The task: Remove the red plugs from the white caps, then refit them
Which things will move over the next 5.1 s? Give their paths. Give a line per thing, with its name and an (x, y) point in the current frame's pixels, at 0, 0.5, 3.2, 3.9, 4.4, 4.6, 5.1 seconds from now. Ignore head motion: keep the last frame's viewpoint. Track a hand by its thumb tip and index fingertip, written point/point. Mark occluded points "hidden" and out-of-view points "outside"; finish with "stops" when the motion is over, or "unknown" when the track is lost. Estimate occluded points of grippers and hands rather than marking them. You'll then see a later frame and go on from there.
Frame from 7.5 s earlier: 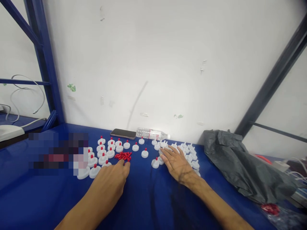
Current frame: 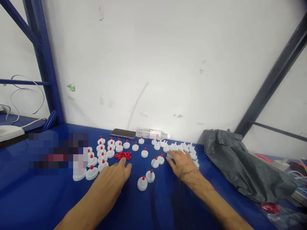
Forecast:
white cap: (170, 155) (158, 159) (141, 157) stops
white cap: hidden hidden hidden (181, 153) (174, 161) stops
left hand: (116, 173)/(125, 171) (134, 160)/(140, 158) (113, 172)/(121, 159) (109, 176)/(123, 159) (111, 175)/(123, 159) stops
right hand: (168, 157)/(166, 153) (157, 164)/(152, 162) (155, 167)/(147, 163) (180, 151)/(180, 153) (172, 161)/(173, 160) stops

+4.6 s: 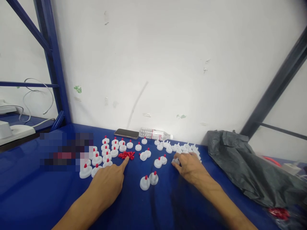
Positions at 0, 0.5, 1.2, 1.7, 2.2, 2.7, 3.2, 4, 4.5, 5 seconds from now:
white cap: (176, 162) (175, 162) (175, 162) (173, 161) (167, 154) (155, 168) (153, 168) (152, 178) (162, 161) (163, 164)
small red plug: hidden hidden hidden hidden hidden (149, 169) (151, 175) (150, 186) (161, 164) (161, 163)
left hand: (116, 173)/(126, 158) (116, 173)/(126, 159) (116, 171)/(127, 159) (118, 169)/(127, 166) (127, 165)/(129, 168) (146, 172)/(152, 170) (148, 174)/(152, 169) (150, 187)/(165, 164) (127, 165)/(130, 158) (121, 172)/(130, 167)
right hand: (174, 162)/(175, 160) (174, 161)/(174, 160) (174, 162)/(174, 160) (173, 162)/(173, 160) (166, 157)/(164, 148) (155, 172)/(149, 161) (158, 172)/(149, 159) (148, 193)/(144, 185) (161, 164)/(158, 161) (158, 165)/(158, 164)

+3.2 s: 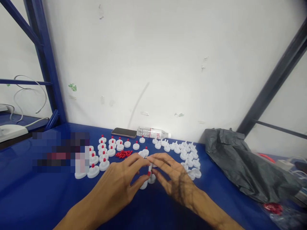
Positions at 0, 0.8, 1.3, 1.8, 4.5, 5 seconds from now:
white cap: (151, 167) (149, 177) (160, 160) (161, 163) hidden (167, 160)
small red plug: (149, 174) (148, 185) (159, 163) (159, 162) hidden hidden
small red plug: hidden hidden hidden hidden (145, 167) (145, 173)
left hand: (145, 173)/(150, 168) (147, 187)/(163, 163) (124, 164)/(128, 157) (118, 171)/(128, 166) (135, 169)/(143, 171) (130, 177)/(141, 180)
right hand: (155, 172)/(146, 158) (145, 192)/(142, 184) (159, 163)/(156, 160) (156, 164)/(156, 163) (153, 178)/(152, 175) (155, 181)/(149, 184)

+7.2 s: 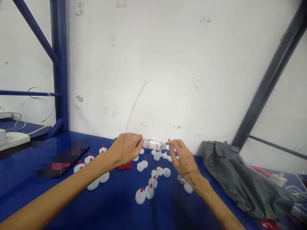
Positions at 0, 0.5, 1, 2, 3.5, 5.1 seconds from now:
white cap: (140, 167) (140, 167) (143, 170) (147, 176) stops
white cap: (171, 146) (167, 164) hidden hidden hidden hidden
white cap: hidden hidden hidden (167, 164) (158, 164) (167, 156)
left hand: (142, 141)/(137, 149) (141, 165)/(138, 167) (139, 170)/(139, 168) (128, 159)/(130, 163) (153, 164)/(152, 163) (147, 155)/(148, 141)
right hand: (171, 149)/(165, 145) (167, 160)/(165, 162) (164, 174)/(165, 169) (167, 166)/(168, 162) (159, 169)/(156, 159) (169, 155)/(169, 154)

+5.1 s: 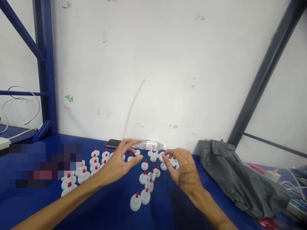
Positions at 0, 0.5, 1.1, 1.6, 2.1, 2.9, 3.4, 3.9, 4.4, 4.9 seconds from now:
white cap: (163, 157) (164, 166) hidden hidden hidden hidden hidden (163, 167) (163, 167) hidden
white cap: hidden (153, 158) (151, 157) (148, 161) (146, 165) (145, 160) (155, 152) (155, 163) (155, 166) hidden
left hand: (142, 157)/(143, 142) (128, 159)/(130, 162) (121, 167)/(123, 170) (135, 159)/(139, 157) (139, 163)/(142, 162) (140, 164)/(145, 164) (127, 162)/(128, 164) (122, 168)/(122, 172) (130, 163)/(129, 167) (136, 158)/(138, 157)
right hand: (166, 156)/(165, 155) (165, 167)/(168, 169) (149, 159)/(148, 160) (148, 164)/(143, 160) (146, 167)/(142, 163) (141, 167)/(145, 156) (153, 152)/(153, 150) (154, 157)/(152, 160) (161, 154)/(158, 155) (148, 164)/(143, 162)

